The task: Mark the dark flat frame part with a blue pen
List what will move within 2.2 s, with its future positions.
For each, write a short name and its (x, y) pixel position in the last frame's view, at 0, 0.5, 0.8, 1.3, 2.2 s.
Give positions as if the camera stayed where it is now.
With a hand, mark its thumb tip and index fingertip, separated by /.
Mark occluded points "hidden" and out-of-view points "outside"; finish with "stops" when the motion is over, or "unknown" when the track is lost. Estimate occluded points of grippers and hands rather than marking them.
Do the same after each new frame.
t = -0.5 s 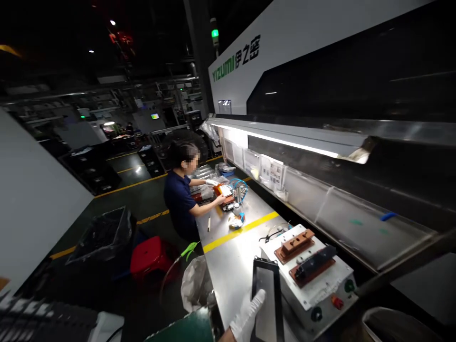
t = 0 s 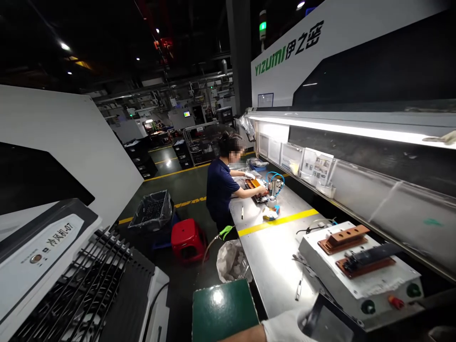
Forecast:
dark flat rectangular frame: (330, 329) outside outside outside outside
left hand: outside/(332, 315) outside outside outside outside

